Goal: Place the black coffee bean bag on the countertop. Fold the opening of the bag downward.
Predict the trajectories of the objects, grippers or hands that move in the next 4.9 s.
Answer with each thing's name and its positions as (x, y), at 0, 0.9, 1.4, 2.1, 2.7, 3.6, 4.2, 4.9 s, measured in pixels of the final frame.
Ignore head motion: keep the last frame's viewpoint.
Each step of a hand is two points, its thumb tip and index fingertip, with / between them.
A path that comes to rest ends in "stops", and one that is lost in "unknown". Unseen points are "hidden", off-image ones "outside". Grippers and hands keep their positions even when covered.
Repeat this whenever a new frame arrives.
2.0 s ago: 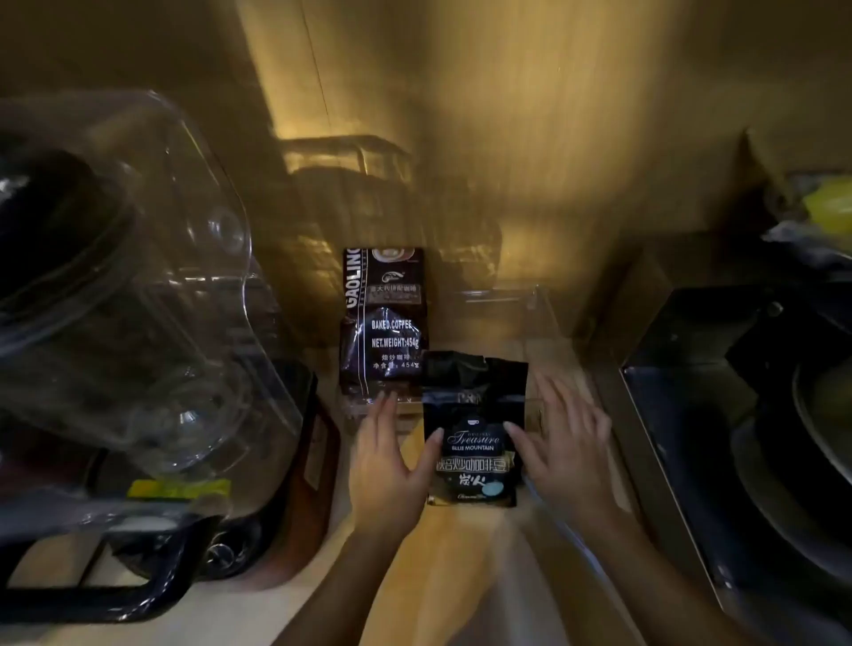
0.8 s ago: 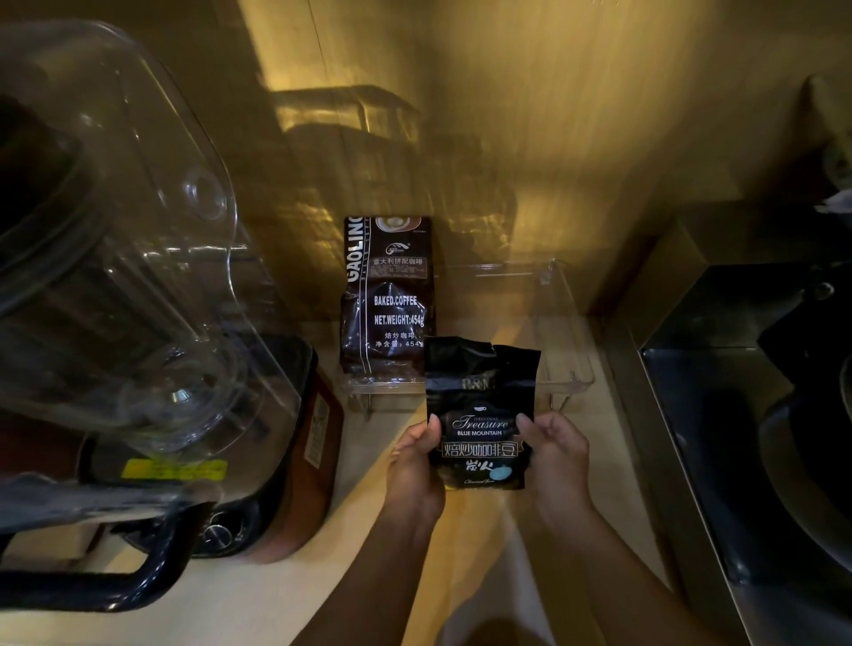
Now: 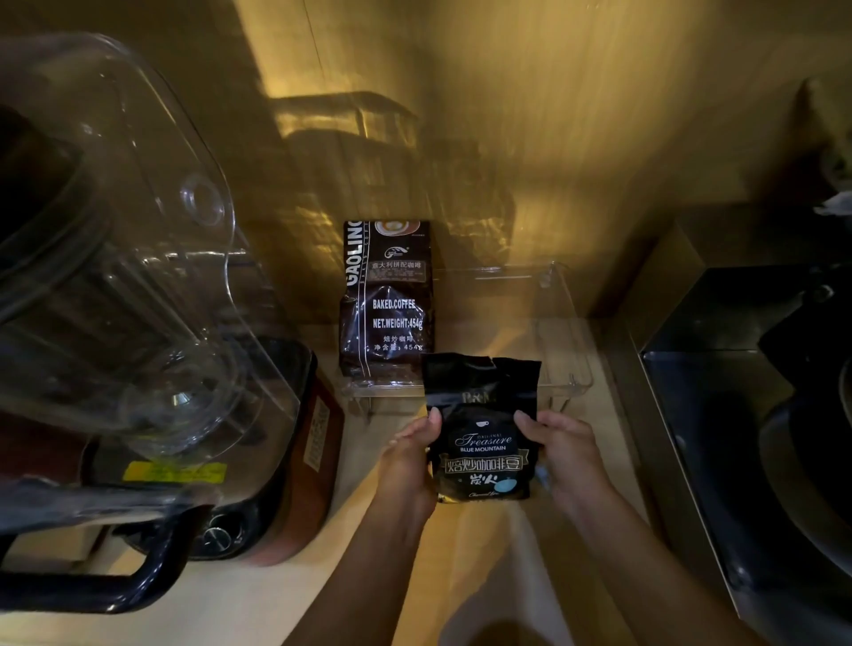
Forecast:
black coffee bean bag: (481, 430) (485, 434) (490, 437) (490, 448) (485, 443) (487, 450) (484, 458) (486, 462)
left hand: (447, 414)/(457, 413) (437, 436)/(444, 413) (439, 443)/(447, 432) (478, 448)/(470, 429) (443, 424)/(442, 433) (452, 416)/(456, 407) (458, 429)/(466, 430) (451, 427)/(461, 431)
right hand: (509, 420)/(515, 418) (524, 433)/(515, 411) (537, 426)/(523, 422) (502, 446)/(504, 430) (533, 431)/(532, 436) (529, 428)/(527, 416) (494, 441)/(482, 437) (523, 418)/(522, 428)

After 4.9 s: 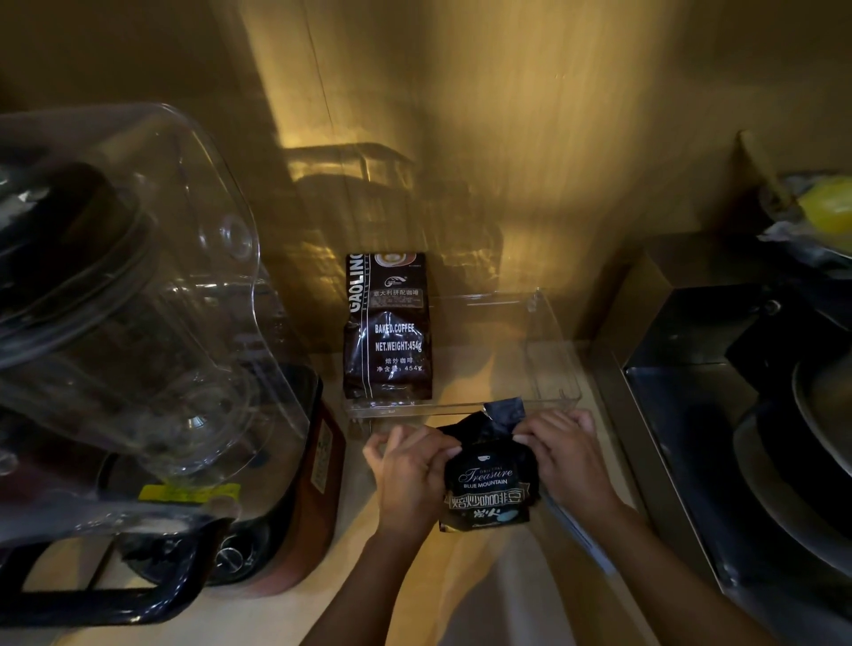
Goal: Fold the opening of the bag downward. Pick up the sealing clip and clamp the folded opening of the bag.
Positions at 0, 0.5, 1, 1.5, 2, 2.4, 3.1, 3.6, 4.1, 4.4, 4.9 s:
black coffee bean bag: (487, 473) (492, 474) (499, 486) (511, 501) (493, 494) (480, 495) (493, 495) (509, 497) stops
light blue sealing clip: (578, 533) (578, 533) (578, 533) (578, 533) (578, 533) (578, 533) (578, 533) (578, 533) (578, 533) (578, 533) (601, 464)
left hand: (453, 440)/(463, 445) (465, 458)/(463, 448) (485, 456)/(491, 445) (532, 452)/(497, 468) (465, 442)/(445, 451) (449, 462)/(454, 456) (456, 443)/(452, 451) (513, 452)/(529, 441) (501, 456)/(519, 456) (505, 444)/(521, 447) (499, 441)/(533, 446)
right hand: (520, 430)/(519, 440) (523, 437)/(526, 443) (527, 439)/(529, 452) (537, 445)/(537, 462) (531, 441)/(535, 451) (495, 462)/(483, 457) (517, 443)/(538, 454) (548, 451)/(534, 444) (552, 482)/(572, 462) (549, 522)/(564, 492) (583, 481)/(584, 482)

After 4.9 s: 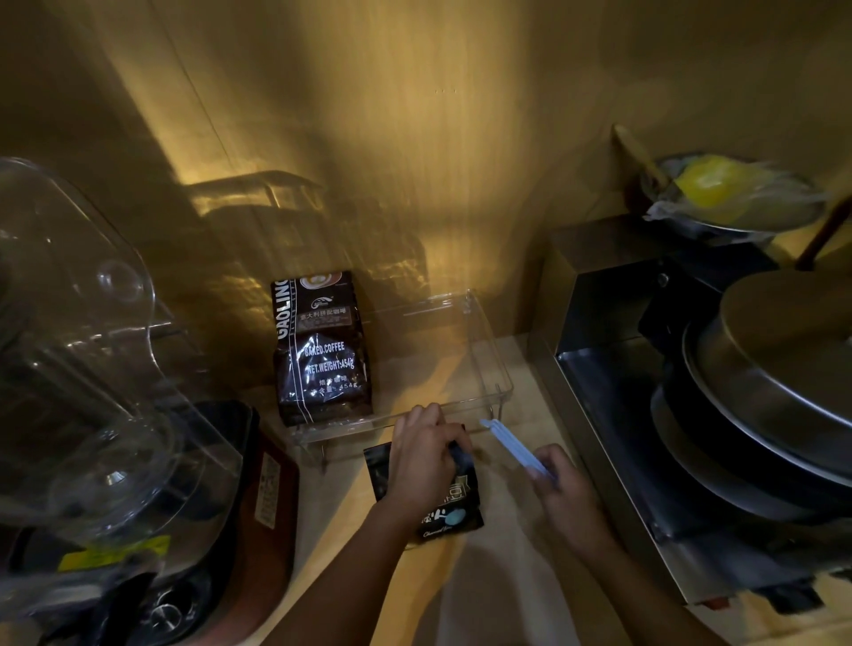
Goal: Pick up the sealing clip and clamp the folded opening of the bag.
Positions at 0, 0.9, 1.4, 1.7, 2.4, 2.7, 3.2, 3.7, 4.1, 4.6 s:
black coffee bean bag: (450, 498) (446, 503) (447, 503) (443, 501) (443, 499) (447, 499) (449, 498) (449, 501) (433, 495) (427, 499)
light blue sealing clip: (518, 450) (506, 477) (513, 478) (526, 455) (466, 450) (442, 447) (420, 449) (365, 458) (375, 454) (357, 463)
left hand: (440, 444)/(472, 444) (460, 422)/(463, 435) (467, 424)/(472, 429) (435, 439)/(457, 436) (443, 430)/(446, 437) (435, 445)/(438, 445) (437, 452)/(441, 446) (435, 444)/(442, 442) (420, 446)/(414, 435) (423, 455)/(413, 443)
right hand: (527, 469)/(527, 470) (513, 482)/(503, 458) (523, 489)/(525, 492) (534, 471)/(534, 464) (477, 457)/(468, 435) (449, 459)/(448, 440) (463, 454)/(466, 445) (446, 447)/(451, 442) (450, 446)/(452, 438) (438, 454)/(446, 443)

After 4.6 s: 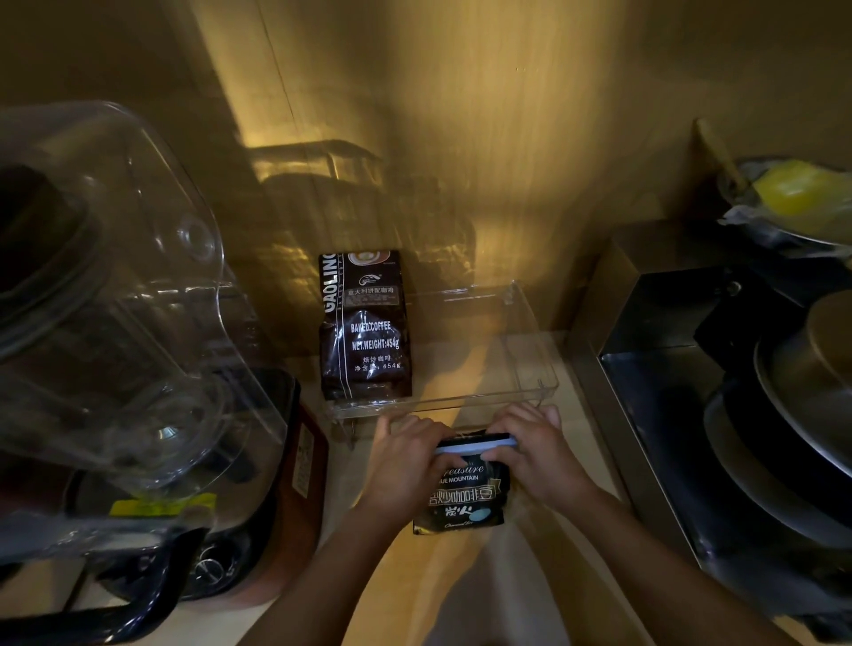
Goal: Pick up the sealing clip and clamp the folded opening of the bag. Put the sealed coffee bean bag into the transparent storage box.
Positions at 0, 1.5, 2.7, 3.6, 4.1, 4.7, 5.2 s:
black coffee bean bag: (466, 486) (456, 485) (469, 490) (459, 479) (473, 382) (480, 308) (478, 292)
light blue sealing clip: (466, 446) (451, 450) (464, 454) (455, 436) (468, 324) (478, 260) (472, 248)
left hand: (464, 443)/(454, 429) (408, 462)/(410, 458) (449, 457)/(447, 428) (414, 493)/(416, 500) (417, 395)/(418, 405) (454, 324)/(438, 312) (473, 318)/(436, 296)
right hand: (481, 443)/(486, 433) (485, 445)/(485, 437) (480, 454)/(478, 433) (505, 489)/(510, 495) (528, 390)/(535, 397) (514, 328)/(525, 315) (495, 339)/(522, 314)

